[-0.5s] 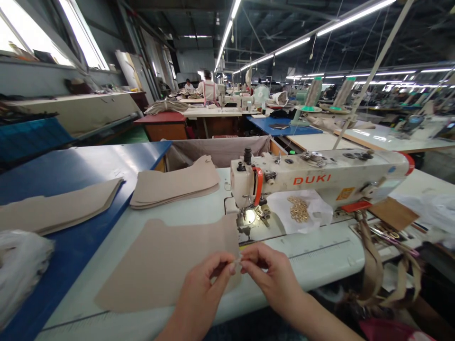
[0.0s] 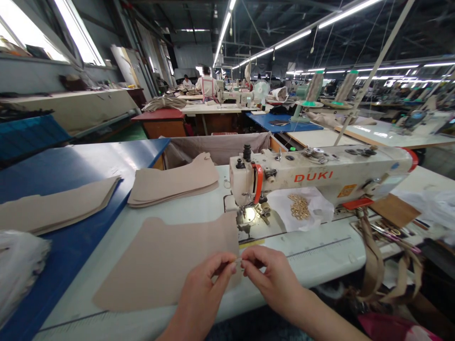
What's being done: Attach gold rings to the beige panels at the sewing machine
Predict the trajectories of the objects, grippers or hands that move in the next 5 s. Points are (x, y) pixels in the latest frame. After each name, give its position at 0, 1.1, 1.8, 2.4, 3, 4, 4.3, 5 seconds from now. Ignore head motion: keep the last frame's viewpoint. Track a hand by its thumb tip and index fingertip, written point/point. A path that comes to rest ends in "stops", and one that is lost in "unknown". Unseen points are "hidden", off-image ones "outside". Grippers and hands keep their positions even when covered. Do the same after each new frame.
beige fabric panel: (165, 262) (164, 285) (177, 273) (179, 271) (182, 271) (185, 267) (182, 268) (181, 267)
gold ring: (239, 261) (228, 233) hidden hidden hidden hidden hidden hidden
left hand: (234, 264)/(240, 266) (227, 244)/(229, 227) (233, 231)/(236, 237) stops
right hand: (244, 265)/(239, 273) (237, 235)/(235, 237) (236, 234)/(237, 239) (251, 274)/(249, 272) (239, 261)/(240, 263) (240, 260)/(241, 263) (238, 251)/(239, 251) (238, 245)/(239, 245)

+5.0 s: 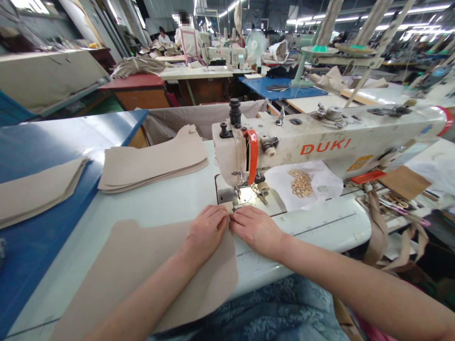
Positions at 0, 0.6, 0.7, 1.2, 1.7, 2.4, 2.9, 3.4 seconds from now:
beige fabric panel: (151, 272) (171, 245) (170, 243) (173, 233) (171, 240) (169, 241) (173, 235) (171, 237)
left hand: (226, 214)/(230, 219) (237, 196)/(239, 200) (237, 195)/(239, 199) (233, 193)/(236, 198) (234, 199)/(239, 198) (234, 204)/(240, 200) (235, 200)/(240, 197) (235, 199)/(239, 195)
right hand: (232, 229)/(232, 228) (241, 208)/(240, 209) (241, 207)/(240, 208) (239, 206)/(241, 208) (240, 211)/(241, 212) stops

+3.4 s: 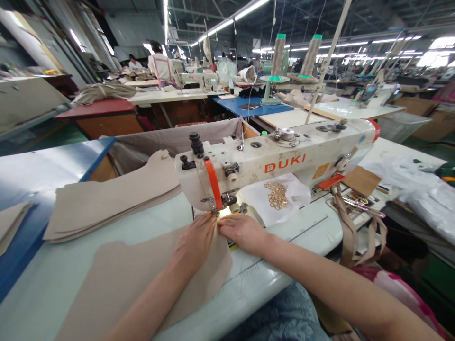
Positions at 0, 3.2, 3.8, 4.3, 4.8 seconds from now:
beige fabric panel: (144, 282) outside stops
beige fabric panel: (114, 196) (146, 302) (151, 312) (151, 313) (127, 299)
left hand: (214, 224)/(219, 218) (199, 322)/(198, 329) unknown
right hand: (221, 234)/(222, 235) (204, 302)/(194, 280) (199, 311)/(177, 297) (198, 310)/(178, 294) (184, 304)/(172, 282)

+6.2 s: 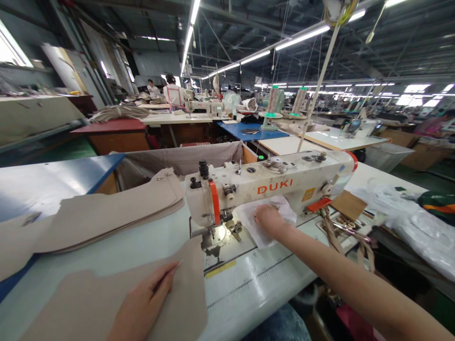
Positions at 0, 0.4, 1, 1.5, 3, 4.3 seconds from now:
gold ring: hidden hidden (216, 278) (207, 286) (191, 313) (196, 305)
small beige fabric strip: (175, 266) (172, 270) (209, 279) (202, 288) (195, 313) (204, 305)
left hand: (170, 272)/(179, 266) (169, 274)/(181, 269) (206, 290)/(214, 289) (203, 296)/(211, 301) (192, 319)/(182, 329) (187, 298)/(181, 305)
right hand: (254, 207)/(253, 212) (248, 206)/(250, 206) (214, 285)/(216, 279) (212, 290)/(206, 287) (198, 312)/(203, 319) (211, 303)/(211, 306)

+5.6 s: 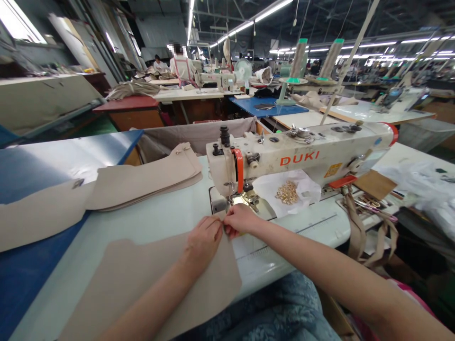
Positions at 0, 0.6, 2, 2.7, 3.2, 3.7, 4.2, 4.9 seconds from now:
beige fabric panel: (153, 286) (151, 287) (155, 276) (158, 273) (162, 262) (162, 245) (163, 242) (159, 276)
right hand: (216, 224)/(218, 231) (269, 284)/(264, 311) (227, 253)/(224, 247) (227, 253)/(224, 246) (228, 257)/(222, 245) (225, 256)/(220, 246) (225, 255)/(221, 245) (227, 236)/(225, 234)

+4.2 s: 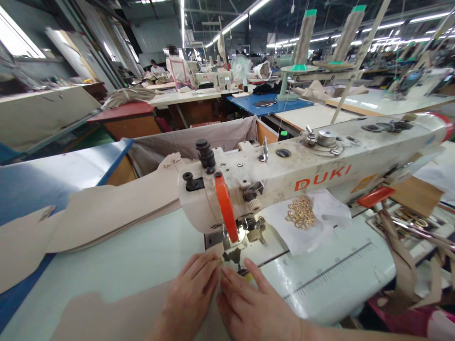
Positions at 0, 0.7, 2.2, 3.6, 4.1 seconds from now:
beige fabric panel: (128, 318) outside (146, 328) (147, 322) (148, 316)
left hand: (217, 271)/(224, 268) (220, 267)/(224, 270) (228, 248)/(237, 246) (227, 244)/(232, 238) (226, 244)/(231, 235)
right hand: (224, 318)/(219, 298) (227, 284)/(224, 279) (236, 258)/(235, 255) (238, 262)/(236, 261) (236, 261)/(235, 258)

